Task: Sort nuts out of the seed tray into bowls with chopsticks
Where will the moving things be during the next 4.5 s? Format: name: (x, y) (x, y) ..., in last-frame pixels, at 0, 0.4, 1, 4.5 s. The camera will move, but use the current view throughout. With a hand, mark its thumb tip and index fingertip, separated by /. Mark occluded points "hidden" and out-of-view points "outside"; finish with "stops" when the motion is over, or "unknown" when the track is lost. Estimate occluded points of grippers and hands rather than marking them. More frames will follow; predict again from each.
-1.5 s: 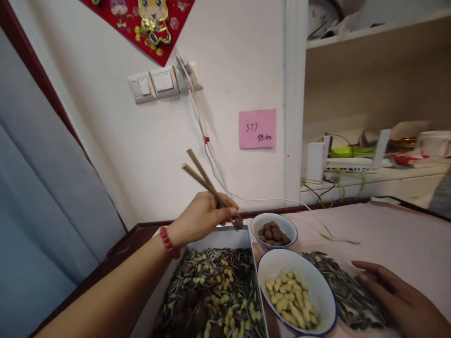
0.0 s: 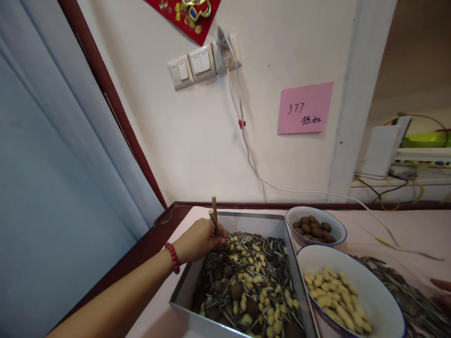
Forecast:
pair of wooden chopsticks: (216, 223) (214, 226) (244, 181) (222, 195)
left hand: (224, 243)/(227, 244) (224, 242)/(226, 244) (274, 204)/(277, 209) (250, 215)/(253, 218)

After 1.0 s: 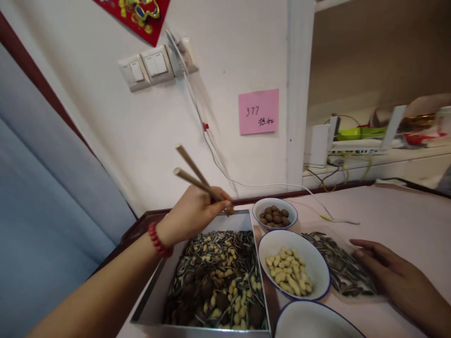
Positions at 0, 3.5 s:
pair of wooden chopsticks: (204, 185) (184, 201)
left hand: (231, 204)/(235, 208) (212, 217)/(216, 219)

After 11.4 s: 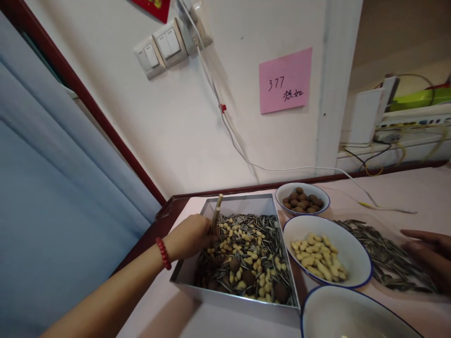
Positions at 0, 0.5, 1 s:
pair of wooden chopsticks: (215, 221) (212, 220) (205, 202)
left hand: (218, 238)/(218, 241) (216, 237)/(216, 243) (225, 218)/(227, 222)

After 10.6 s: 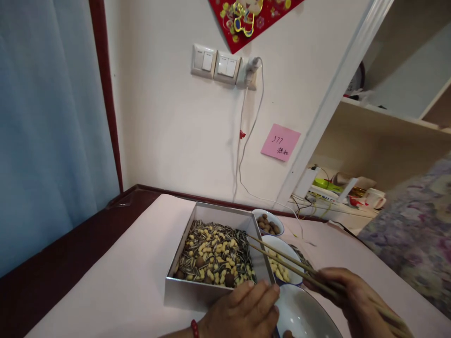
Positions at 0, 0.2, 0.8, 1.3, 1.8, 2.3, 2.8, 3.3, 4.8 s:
pair of wooden chopsticks: (314, 277) (285, 262) (267, 261) (336, 268) (366, 285) (284, 257) (260, 239) (289, 244) (263, 234)
left hand: (272, 322)/(276, 311) (270, 322)/(274, 311) (268, 336)/(277, 312) (269, 333)/(277, 309) (269, 331)/(279, 310) (269, 335)/(277, 312) (267, 324)/(275, 310) (266, 321)/(274, 307) (265, 321)/(273, 306)
right hand: (344, 284)/(323, 274) (290, 261)/(280, 258) (270, 256)/(265, 265) (369, 271)/(341, 268) (416, 296)/(377, 288) (294, 247)/(281, 254) (264, 227)/(262, 240) (316, 235)/(300, 241) (260, 223)/(260, 235)

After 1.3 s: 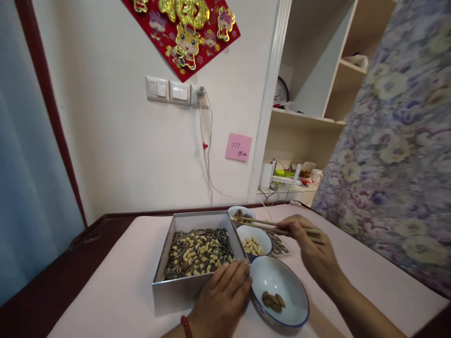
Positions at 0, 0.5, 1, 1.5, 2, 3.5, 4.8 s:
pair of wooden chopsticks: (276, 228) (297, 235) (247, 234) (231, 228) (252, 225) (233, 224) (235, 223)
right hand: (290, 222)/(280, 228) (317, 229)/(305, 234) (251, 224)/(246, 233) (232, 218)/(234, 229) (266, 212)/(260, 221) (230, 215)/(233, 225) (240, 215)/(238, 224)

